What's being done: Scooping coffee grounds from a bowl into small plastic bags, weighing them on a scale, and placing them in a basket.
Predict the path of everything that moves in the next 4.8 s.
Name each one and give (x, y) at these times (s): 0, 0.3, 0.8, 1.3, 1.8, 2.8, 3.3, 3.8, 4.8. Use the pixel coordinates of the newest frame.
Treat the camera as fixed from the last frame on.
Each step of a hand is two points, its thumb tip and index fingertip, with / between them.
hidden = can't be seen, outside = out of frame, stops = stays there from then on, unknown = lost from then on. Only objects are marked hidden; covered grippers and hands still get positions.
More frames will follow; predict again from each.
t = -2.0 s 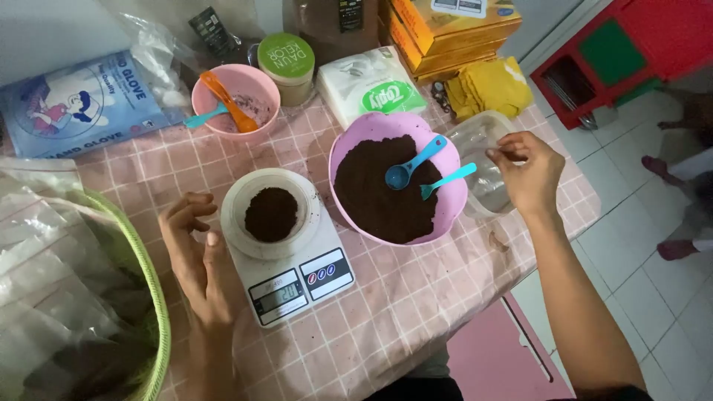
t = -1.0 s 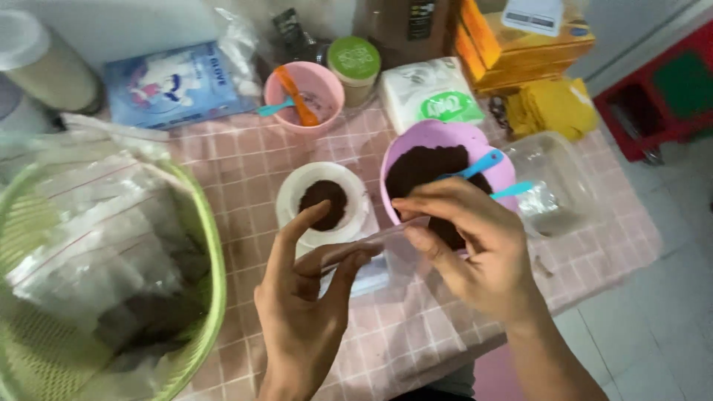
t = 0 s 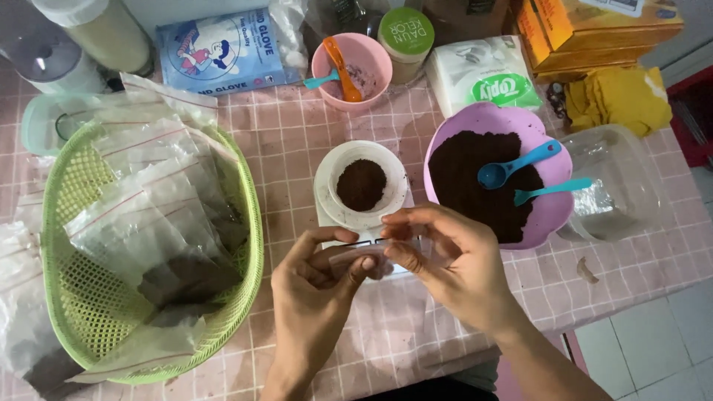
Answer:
small clear zip bag: (363, 258) (365, 261) (375, 273) (381, 283) (362, 260) hidden hidden (305, 239) (363, 247)
left hand: (373, 261)/(356, 240) (377, 261)/(345, 252) (376, 286)/(356, 242) (379, 293)/(362, 261) (373, 260)/(338, 260) (350, 276)/(363, 265) (351, 294)/(373, 274) (298, 255)/(310, 161) (358, 242)/(345, 207)
right hand: (386, 253)/(385, 226) (388, 256)/(387, 242) (379, 276)/(391, 277) (380, 307)/(395, 286) (372, 260)/(374, 226) (420, 252)/(371, 177) (358, 337)/(316, 215) (375, 216)/(348, 135) (379, 228)/(371, 173)

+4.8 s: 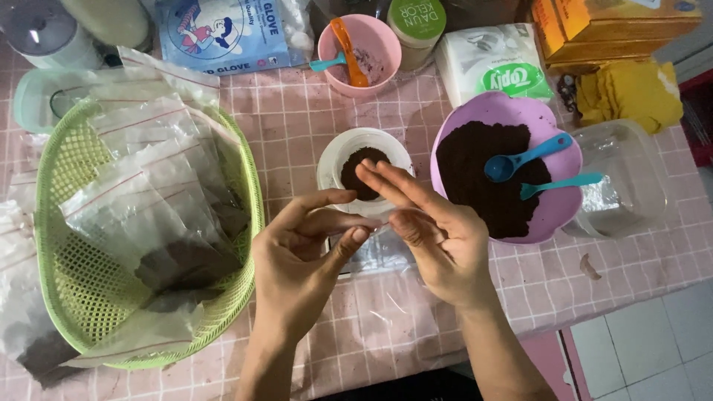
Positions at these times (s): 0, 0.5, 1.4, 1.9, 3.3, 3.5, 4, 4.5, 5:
small clear zip bag: (373, 239) (361, 212) (355, 240) (345, 238) (360, 269) (359, 269) (364, 272) (358, 271) (357, 273)
left hand: (368, 234)/(355, 197) (360, 221)/(344, 213) (306, 254)/(318, 246) (342, 243)/(339, 234) (343, 265)/(350, 250) (345, 264)/(350, 252) (348, 266)/(353, 255) (362, 265)/(359, 267) (358, 290)/(345, 299)
right hand: (392, 220)/(384, 163) (372, 226)/(401, 178) (387, 231)/(382, 223) (354, 255)/(360, 238) (368, 275)/(368, 261) (368, 277)/(367, 262) (372, 281)/(373, 266) (365, 286)/(366, 276) (374, 280)/(395, 290)

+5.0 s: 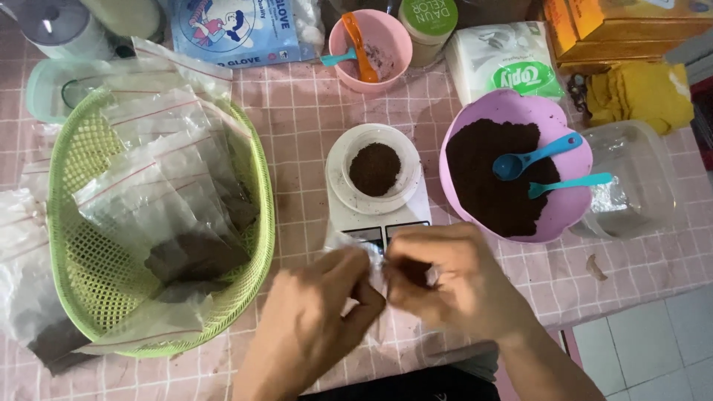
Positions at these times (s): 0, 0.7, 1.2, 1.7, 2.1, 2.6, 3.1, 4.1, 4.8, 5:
small clear zip bag: (365, 267) (288, 267) (302, 245) (376, 235) (366, 207) (369, 191) (369, 177) (326, 177) (327, 177) (333, 178)
teal plastic spoon: (569, 184) (569, 184) (569, 184) (569, 184) (569, 184) (569, 184) (569, 184) (550, 179) (457, 179) (415, 178)
left hand: (365, 285)/(352, 293) (314, 278)/(299, 301) (324, 286)/(315, 305) (417, 268)/(382, 169) (395, 224)/(379, 133) (399, 200)/(383, 143) (394, 189)/(371, 137) (359, 181)/(327, 131) (354, 179)/(323, 124) (357, 184)/(325, 125)
right hand: (383, 275)/(403, 286) (404, 238)/(411, 239) (365, 263)/(372, 263) (373, 227)/(385, 239) (377, 200)/(383, 209) (379, 193)/(379, 185) (375, 193)/(375, 194) (539, 182)/(546, 165) (480, 196)/(472, 181) (428, 191)/(421, 178)

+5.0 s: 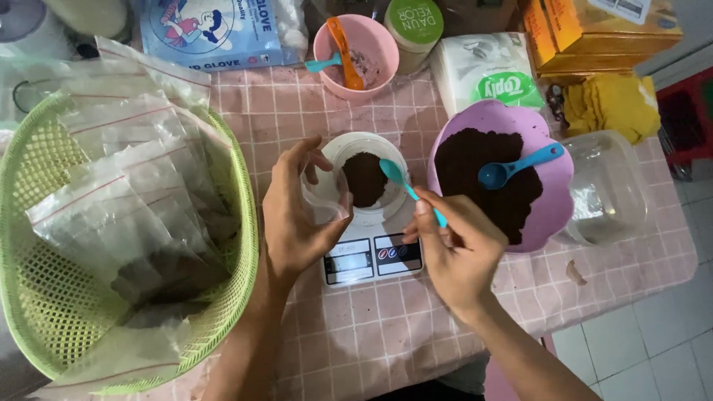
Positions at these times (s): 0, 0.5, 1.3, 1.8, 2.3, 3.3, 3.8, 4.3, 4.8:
small clear zip bag: (324, 192) (323, 191) (340, 195) (340, 198) (333, 190) (332, 192) (339, 194) stops
teal plastic spoon: (412, 193) (390, 208) (417, 200) (357, 212) (402, 185) (391, 204) (419, 196) (356, 206) (397, 183)
left hand: (349, 197)/(315, 136) (350, 194)/(324, 144) (364, 220)/(339, 152) (365, 220)/(343, 156) (349, 199)/(331, 147) (354, 212)/(334, 150) (360, 216)/(341, 152) (359, 213)/(343, 154) (354, 207)/(342, 151)
right hand: (423, 205)/(416, 192) (399, 211)/(388, 199) (434, 206)/(422, 194) (369, 224)/(360, 214) (409, 191)/(403, 183) (405, 207)/(392, 199) (438, 198)/(425, 190) (381, 217)/(371, 206) (399, 186)/(396, 184)

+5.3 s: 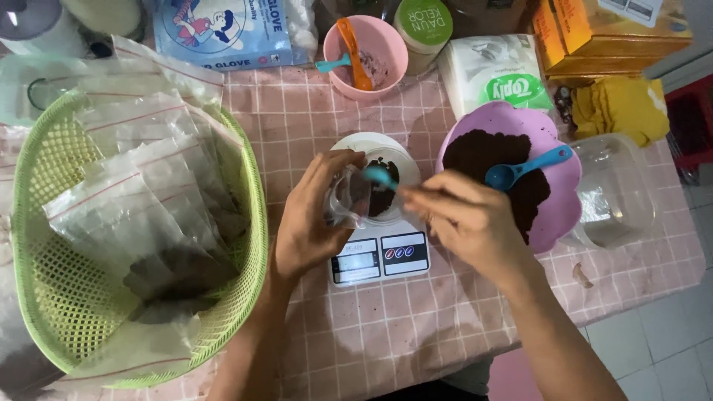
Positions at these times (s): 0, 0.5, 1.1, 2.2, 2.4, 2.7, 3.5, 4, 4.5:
small clear zip bag: (349, 197) (347, 197) (346, 196) (341, 190) (341, 191) (343, 192) (337, 188) stops
teal plastic spoon: (394, 186) (390, 198) (402, 177) (406, 201) (416, 195) (413, 197) (405, 180) (391, 181) (388, 190)
left hand: (360, 211)/(363, 152) (360, 203)/(361, 156) (360, 204)/(360, 153) (362, 202)/(347, 144) (365, 206)/(348, 145) (367, 209)/(347, 145) (353, 197)/(344, 150) (349, 196)/(355, 153) (346, 193)/(352, 154)
right hand: (412, 200)/(402, 193) (409, 209)/(402, 203) (417, 203)/(409, 194) (417, 204)/(405, 195) (432, 198)/(420, 189) (429, 203)/(416, 191) (412, 192)/(406, 182) (410, 200)/(397, 191) (406, 216)/(394, 203)

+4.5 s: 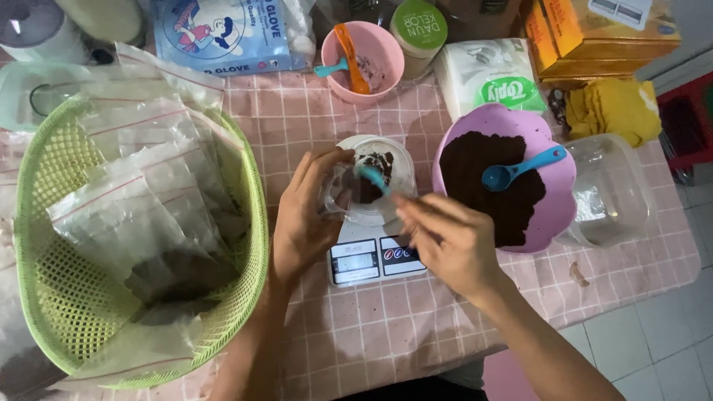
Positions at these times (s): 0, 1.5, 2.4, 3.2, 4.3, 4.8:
teal plastic spoon: (387, 190) (390, 194) (375, 200) (385, 177) (402, 178) (399, 205)
left hand: (345, 194)/(351, 155) (354, 199)/(342, 148) (363, 207)/(344, 150) (352, 198)/(338, 147) (345, 194)/(357, 154) (351, 192)/(347, 151)
right hand: (404, 216)/(392, 203) (402, 195)/(391, 188) (385, 204)/(373, 193) (397, 195)/(389, 189) (411, 204)/(402, 194) (406, 206)/(397, 202)

